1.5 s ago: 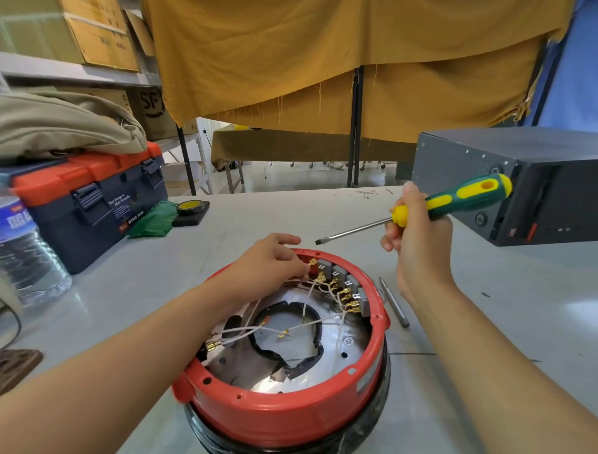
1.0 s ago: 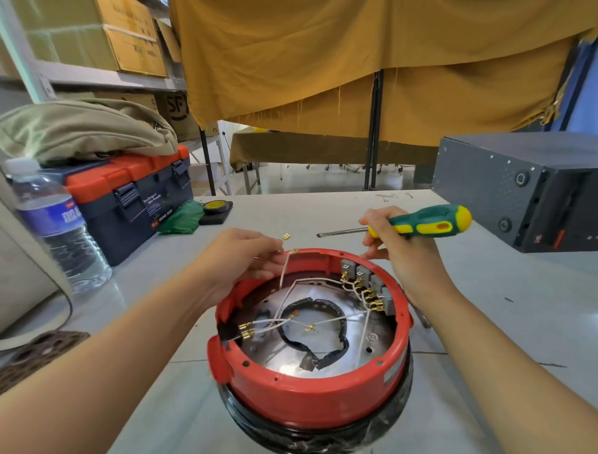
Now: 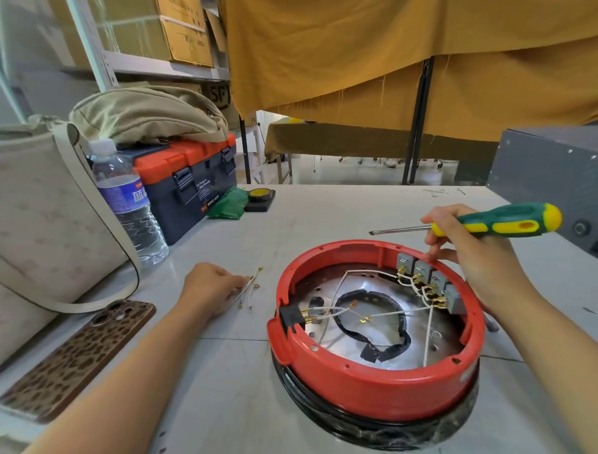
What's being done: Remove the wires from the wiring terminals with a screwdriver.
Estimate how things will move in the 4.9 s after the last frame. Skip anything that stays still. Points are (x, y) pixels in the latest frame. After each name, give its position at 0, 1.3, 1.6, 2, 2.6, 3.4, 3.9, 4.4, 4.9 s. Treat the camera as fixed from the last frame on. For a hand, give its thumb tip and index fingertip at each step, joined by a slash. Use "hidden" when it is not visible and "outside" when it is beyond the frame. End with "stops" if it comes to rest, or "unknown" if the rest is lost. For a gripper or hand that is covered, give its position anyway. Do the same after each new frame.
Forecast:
green and yellow screwdriver: (458, 226) (503, 211) (520, 209) (512, 210) (496, 214) (492, 217) (482, 219) (493, 216) (502, 214)
round red cooker base: (378, 332) (372, 324) (363, 330) (359, 332) (364, 327) stops
white wire with brass connectors: (431, 314) (417, 288) (407, 289) stops
left hand: (247, 278)/(236, 292) (352, 272)/(327, 255) (338, 268)/(309, 261) (385, 287)/(386, 238) (379, 291)/(392, 244) (380, 300)/(401, 266) stops
right hand: (433, 208)/(422, 222) (480, 186)/(471, 213) (497, 186)/(492, 204) (487, 190)/(478, 213) (472, 196)/(467, 221) (472, 193)/(467, 226) (457, 202)/(462, 233) (468, 200)/(472, 224) (478, 205)/(478, 223)

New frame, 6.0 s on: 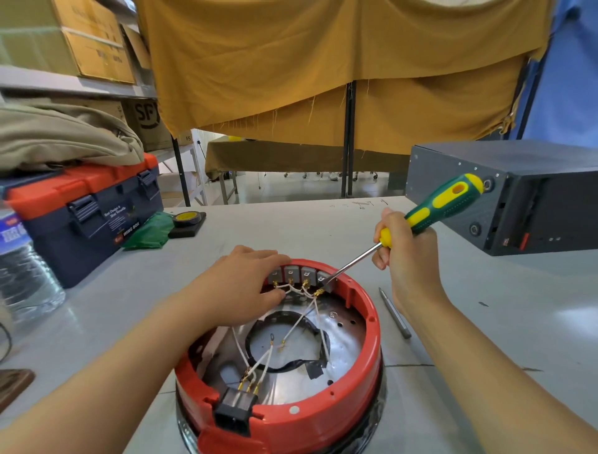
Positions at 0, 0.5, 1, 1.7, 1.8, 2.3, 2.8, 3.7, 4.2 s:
green and yellow screwdriver: (402, 227) (407, 224) (400, 223) (381, 231) (381, 230) (391, 227) (394, 225) (403, 225) (404, 223)
left hand: (288, 284)/(298, 249) (304, 292)/(309, 249) (307, 296)/(316, 256) (300, 298)/(317, 284) (300, 300)/(317, 284) (301, 302)/(318, 287) (302, 303)/(317, 288) (300, 294)/(306, 276) (300, 296)/(303, 249)
right hand: (381, 211)/(381, 235) (389, 205)/(386, 231) (381, 197)/(381, 230) (362, 217)/(364, 243) (362, 218)/(364, 244) (371, 217)/(371, 239) (375, 217)/(376, 237) (385, 216)/(384, 233) (386, 208)/(379, 231)

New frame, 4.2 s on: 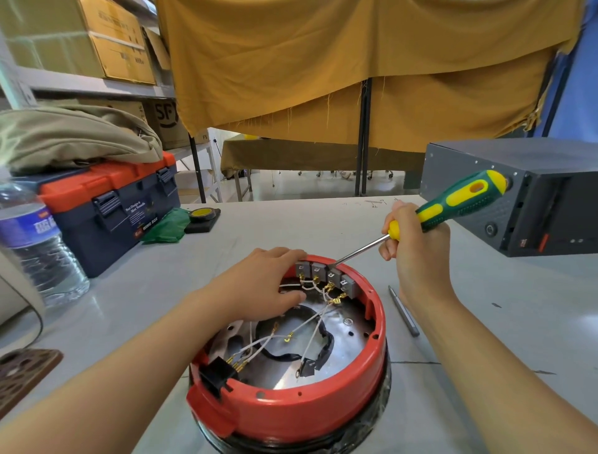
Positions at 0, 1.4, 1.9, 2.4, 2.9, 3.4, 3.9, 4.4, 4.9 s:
green and yellow screwdriver: (412, 221) (387, 230) (403, 222) (378, 236) (394, 226) (396, 226) (394, 226) (405, 224) (403, 227)
white wire with brass connectors: (323, 313) (323, 323) (322, 322) (323, 323) (323, 323) (323, 322) (323, 322) (319, 322) (312, 321)
left hand: (308, 291)/(312, 246) (313, 295)/(324, 279) (313, 295)/(324, 279) (314, 297)/(324, 280) (314, 297)/(324, 279) (313, 296)/(324, 282) (314, 297)/(324, 280) (314, 297)/(325, 281) (314, 296)/(323, 286)
right hand: (395, 206)/(387, 229) (366, 216)/(371, 243) (385, 207)/(382, 232) (358, 219)/(365, 247) (373, 216)/(374, 236) (375, 215)/(376, 238) (372, 213)/(375, 235) (386, 215)/(385, 233) (385, 223)/(384, 237)

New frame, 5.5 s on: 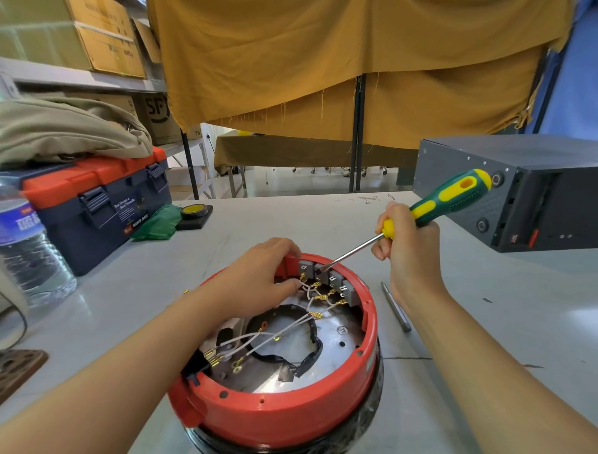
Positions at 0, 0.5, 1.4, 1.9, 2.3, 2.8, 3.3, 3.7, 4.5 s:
green and yellow screwdriver: (406, 219) (404, 216) (388, 221) (398, 219) (399, 218) (388, 223) (403, 219) (407, 218) (375, 231)
round red cooker base: (277, 349) (283, 347) (289, 350) stops
white wire with brass connectors: (307, 315) (312, 315) (317, 320) (314, 319) (313, 318) (310, 323) (309, 324) (303, 310) (225, 262)
left hand: (302, 277)/(304, 255) (298, 287)/(311, 251) (311, 287)/(320, 280) (310, 285)/(319, 281) (310, 285)/(319, 280) (309, 285)/(312, 290) (320, 290)/(314, 292) (309, 263)/(304, 271) (200, 222)/(203, 225)
right hand: (385, 209)/(383, 226) (386, 201)/(381, 222) (368, 210)/(369, 232) (378, 207)/(375, 227) (379, 208)/(377, 225) (371, 214)/(371, 234) (383, 204)/(383, 224) (387, 200)/(384, 223) (352, 214)/(343, 234)

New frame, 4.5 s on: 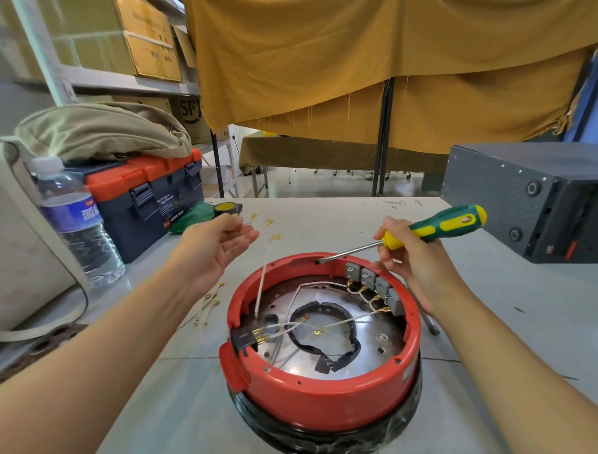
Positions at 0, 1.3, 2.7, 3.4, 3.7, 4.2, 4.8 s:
green and yellow screwdriver: (407, 235) (409, 234) (419, 232) (412, 232) (417, 229) (400, 238) (409, 232)
white wire with brass connectors: (264, 257) hidden (203, 294) stops
left hand: (241, 219)/(244, 223) (291, 262)/(300, 245) (338, 291)/(346, 246) (338, 291)/(348, 280) (337, 291)/(351, 276) (337, 294)/(352, 278) (339, 296)/(353, 279)
right hand: (384, 217)/(376, 236) (385, 215)/(380, 236) (402, 221)/(406, 243) (395, 219)/(400, 245) (398, 220)/(401, 245) (383, 222)/(397, 254) (393, 221)/(396, 245)

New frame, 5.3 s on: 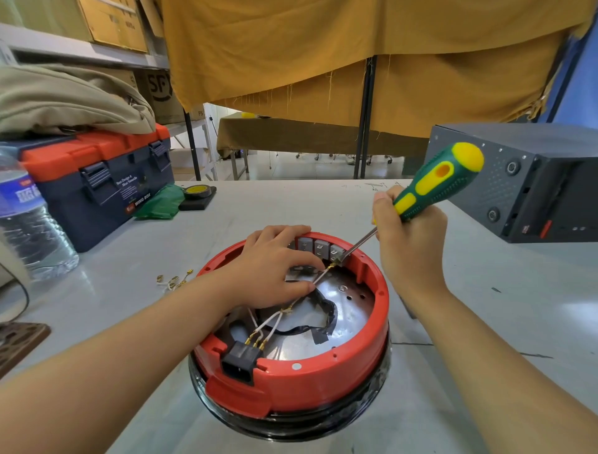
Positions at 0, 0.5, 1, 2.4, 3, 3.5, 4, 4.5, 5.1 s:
green and yellow screwdriver: (395, 210) (386, 215) (385, 217) (384, 217) (402, 210) (379, 217) (383, 210) (384, 213) (392, 212)
right hand: (379, 194)/(380, 228) (367, 198)/(377, 229) (370, 204)/(371, 233) (364, 198)/(373, 234) (386, 194)/(385, 224) (362, 198)/(375, 233) (368, 190)/(371, 224) (369, 196)/(367, 229) (376, 189)/(375, 230)

